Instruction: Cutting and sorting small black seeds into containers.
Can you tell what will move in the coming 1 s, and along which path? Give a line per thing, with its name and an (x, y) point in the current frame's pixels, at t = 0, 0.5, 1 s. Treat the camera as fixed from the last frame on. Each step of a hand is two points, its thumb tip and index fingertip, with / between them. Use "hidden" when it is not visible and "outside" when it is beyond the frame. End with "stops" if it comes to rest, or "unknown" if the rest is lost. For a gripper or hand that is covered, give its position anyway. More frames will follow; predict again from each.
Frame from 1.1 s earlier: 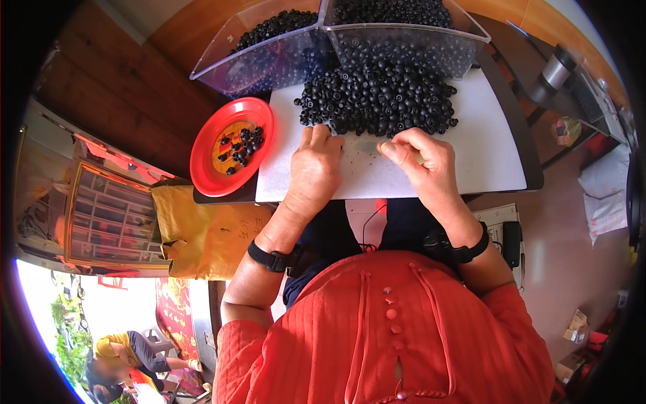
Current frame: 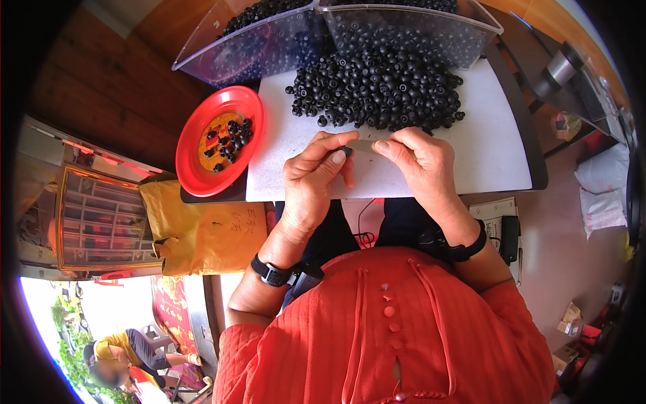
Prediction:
small black seed: (345, 150) (344, 153) (283, 134)
left hand: (343, 154)/(354, 136) (342, 156)/(355, 141) (279, 140)/(284, 120)

